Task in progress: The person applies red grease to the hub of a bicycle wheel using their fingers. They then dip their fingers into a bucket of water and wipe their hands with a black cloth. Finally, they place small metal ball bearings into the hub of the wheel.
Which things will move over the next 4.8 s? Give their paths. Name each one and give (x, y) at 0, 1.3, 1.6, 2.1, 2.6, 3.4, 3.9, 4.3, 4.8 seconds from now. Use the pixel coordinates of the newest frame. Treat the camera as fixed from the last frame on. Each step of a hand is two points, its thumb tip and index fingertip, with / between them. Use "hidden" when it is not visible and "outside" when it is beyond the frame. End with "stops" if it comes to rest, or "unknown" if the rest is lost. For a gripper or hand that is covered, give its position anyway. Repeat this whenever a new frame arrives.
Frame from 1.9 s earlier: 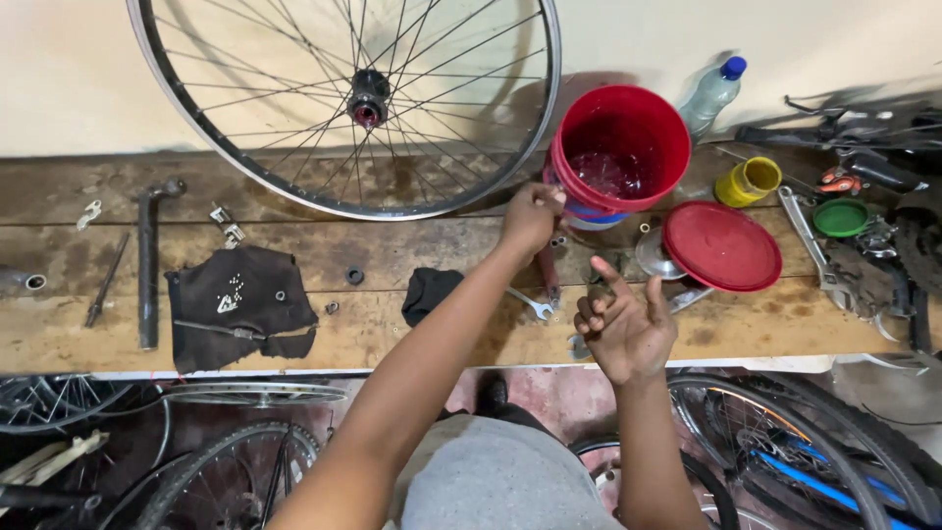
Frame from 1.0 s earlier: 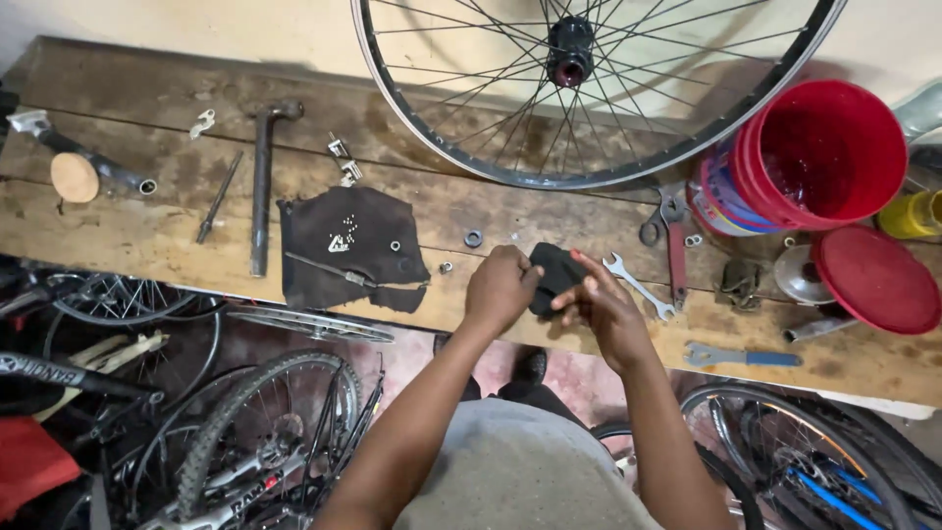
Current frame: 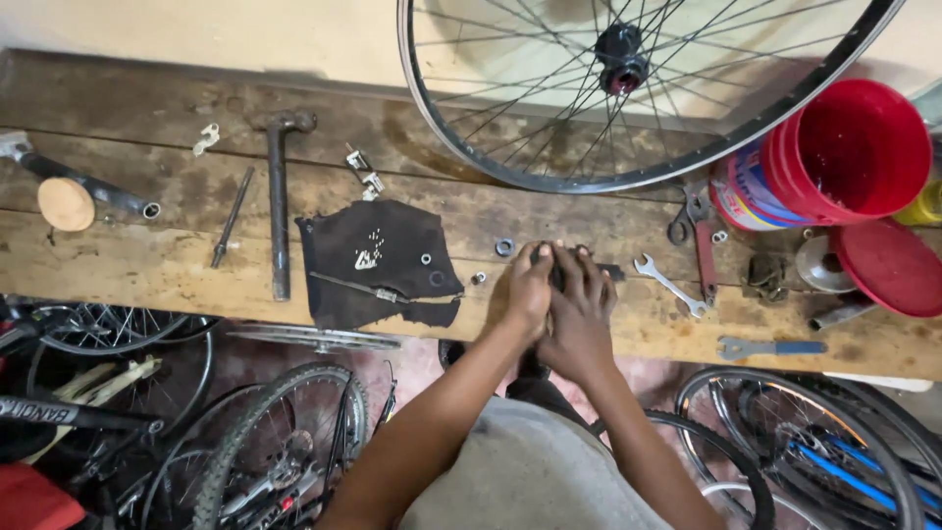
black wiping cloth: (567, 274) (516, 303) (520, 279) (518, 277) (583, 267) (615, 283) (598, 268) stops
thin metal hub axle: (384, 293) (384, 293) (384, 293) (384, 293) (384, 293) (384, 293) (384, 293) (354, 287) (359, 302)
left hand: (552, 244)/(565, 240) (522, 262)/(537, 269) (516, 242)/(529, 256) (505, 237)/(529, 247) (549, 233)/(570, 259) (608, 284)/(620, 275) (403, 256)/(419, 270) (329, 284)/(327, 270) (330, 292)/(323, 295)
right hand: (537, 326)/(529, 274) (548, 318)/(475, 323) (511, 306)/(506, 266) (622, 328)/(508, 338) (614, 328)/(595, 262) (636, 283)/(637, 269) (483, 281)/(485, 268) (353, 273)/(353, 255) (339, 247)/(349, 250)

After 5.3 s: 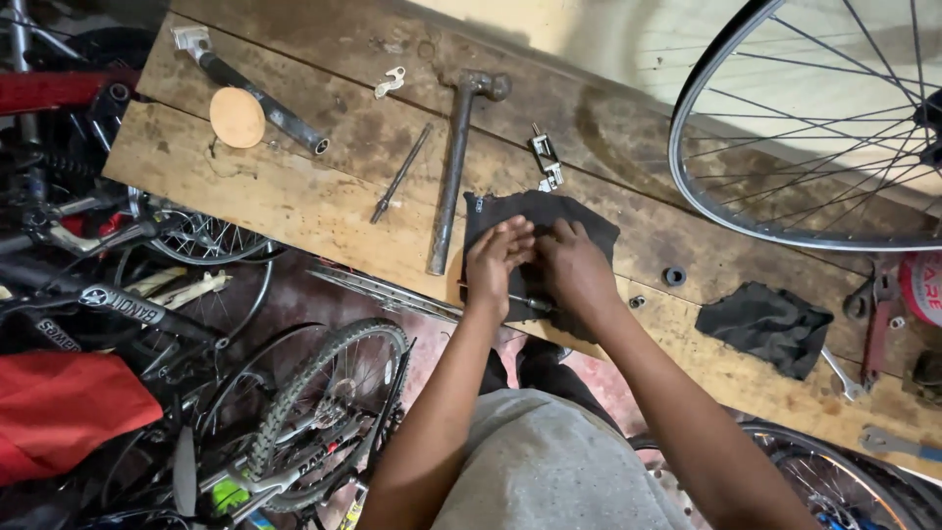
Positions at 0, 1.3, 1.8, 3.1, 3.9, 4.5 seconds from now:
left hand: (506, 226)/(521, 219) (498, 210)/(526, 206) (489, 207)/(520, 204) (498, 212)/(526, 207) (483, 207)/(517, 202) (484, 208)/(520, 201)
right hand: (544, 258)/(543, 255) (548, 226)/(543, 216) (545, 269)/(541, 255) (535, 236)/(536, 220) (566, 287)/(561, 271) (562, 285)/(561, 274)

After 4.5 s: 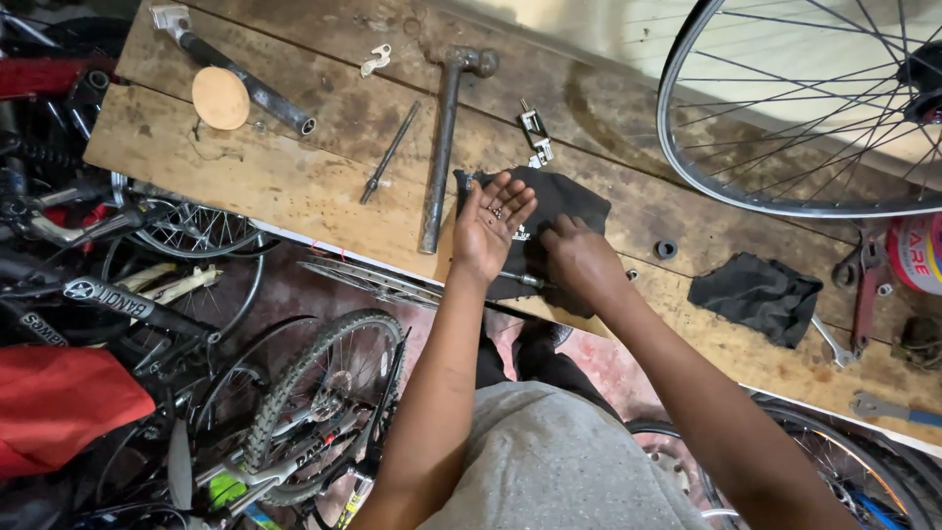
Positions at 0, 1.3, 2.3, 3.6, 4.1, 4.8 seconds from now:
small metal ball bearings: (496, 212) (521, 219) (519, 223) (522, 221) (523, 226) (512, 229)
left hand: (472, 182)/(507, 175) (511, 187)/(535, 184) (498, 189)/(531, 182) (505, 186)/(536, 181) (505, 190)/(536, 184) (499, 199)/(519, 198)
right hand: (552, 259)/(551, 248) (552, 255)/(558, 239) (555, 242)/(559, 233) (563, 254)/(566, 244) (572, 236)/(581, 229) (603, 254)/(600, 246)

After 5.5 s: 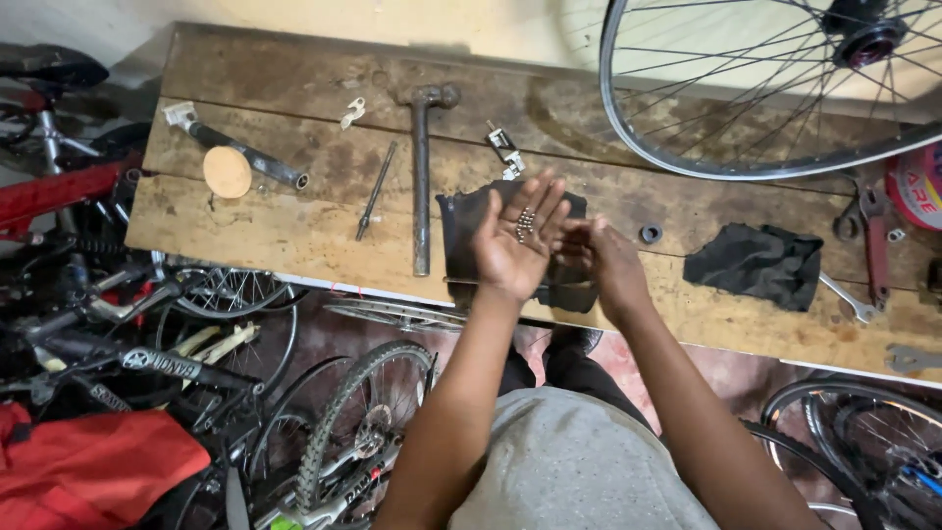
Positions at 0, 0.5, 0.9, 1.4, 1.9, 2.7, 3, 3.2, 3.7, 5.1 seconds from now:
small metal ball bearings: (525, 224) (650, 254) (730, 269) (804, 283) (753, 262) hidden hidden hidden hidden hidden
spoked bicycle wheel: (862, 29) (862, 29) (862, 29) (862, 29) (862, 29) (864, 27) (872, 38) (886, 43) (856, 90) (872, 116)
small dark metal ring: (649, 233) (649, 233) (649, 233) (638, 236) (628, 239) hidden hidden hidden hidden hidden
left hand: (492, 192)/(533, 182) (619, 189)/(712, 200) (801, 241)/(820, 226) (717, 245)/(711, 226) (636, 249)/(634, 238) (836, 110)/(831, 48) (832, 102)/(824, 84) (844, 114)/(836, 98) (830, 142)/(818, 130) (818, 169)/(825, 156)
right hand: (590, 218)/(559, 225) (691, 233)/(646, 220) (750, 243)/(719, 231) (813, 263)/(802, 250) (761, 240)/(744, 228) (783, 221)/(774, 207) (794, 202)/(789, 187) (826, 175)/(819, 160) (834, 186)/(814, 184) (918, 150)/(871, 167)

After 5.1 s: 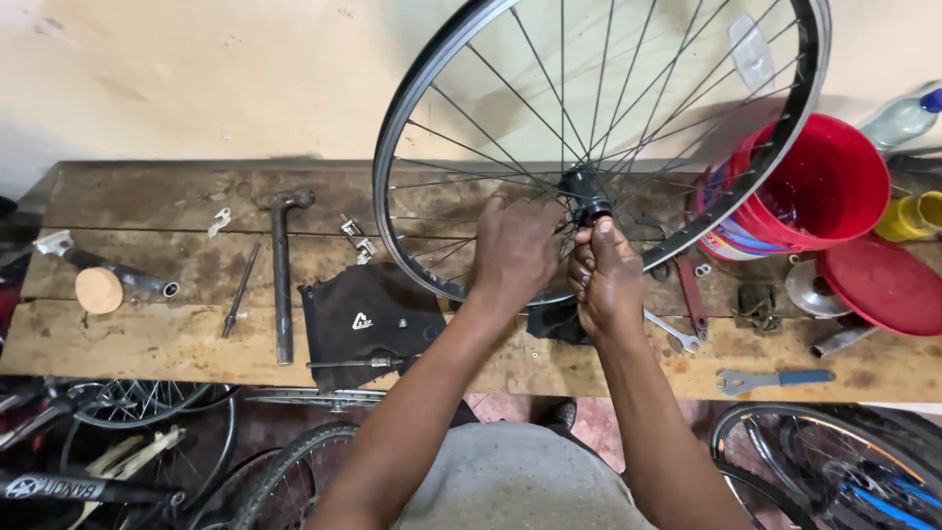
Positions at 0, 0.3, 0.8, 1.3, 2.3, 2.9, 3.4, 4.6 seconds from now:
spoked bicycle wheel: (586, 191) (585, 193) (576, 189) (580, 190) (584, 191) (586, 200) (582, 211) (572, 208)
left hand: (553, 239)/(554, 228) (556, 244)/(553, 232) (537, 218)/(548, 214) (545, 219)/(552, 212) (540, 219)/(553, 218) (532, 221)/(568, 197) (540, 246)/(515, 229) (548, 236)/(542, 234)
right hand: (605, 219)/(577, 235) (593, 225)/(574, 249) (588, 260)/(572, 243) (589, 243)/(570, 240) (593, 221)/(568, 250) (652, 241)/(623, 240) (636, 235)/(613, 238) (597, 269)/(589, 261)

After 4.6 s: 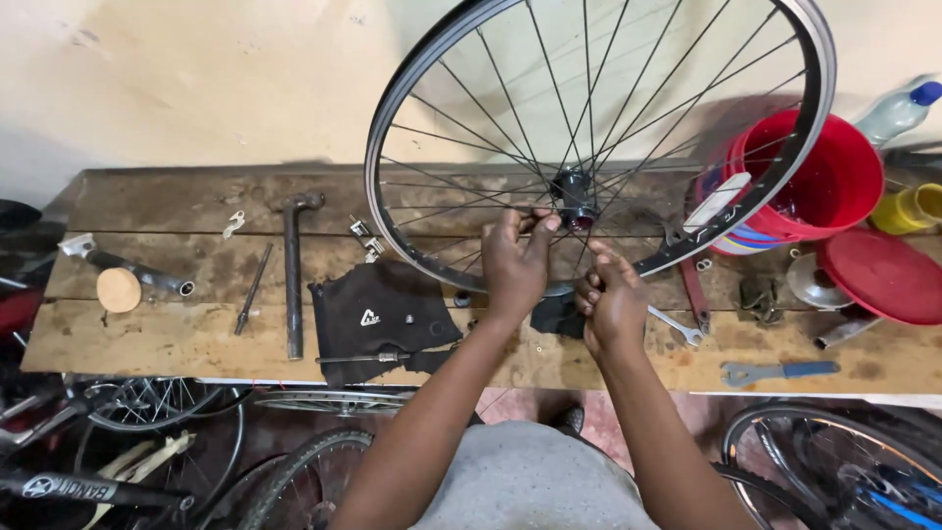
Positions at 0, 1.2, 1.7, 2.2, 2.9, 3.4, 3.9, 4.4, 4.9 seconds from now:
right hand: (600, 256)/(591, 248) (595, 286)/(582, 301) (601, 288)/(583, 297) (607, 296)/(605, 294) (600, 261)/(584, 246) (597, 235)/(574, 238) (598, 223)/(572, 245) (604, 226)/(573, 249) (591, 244)/(573, 271)

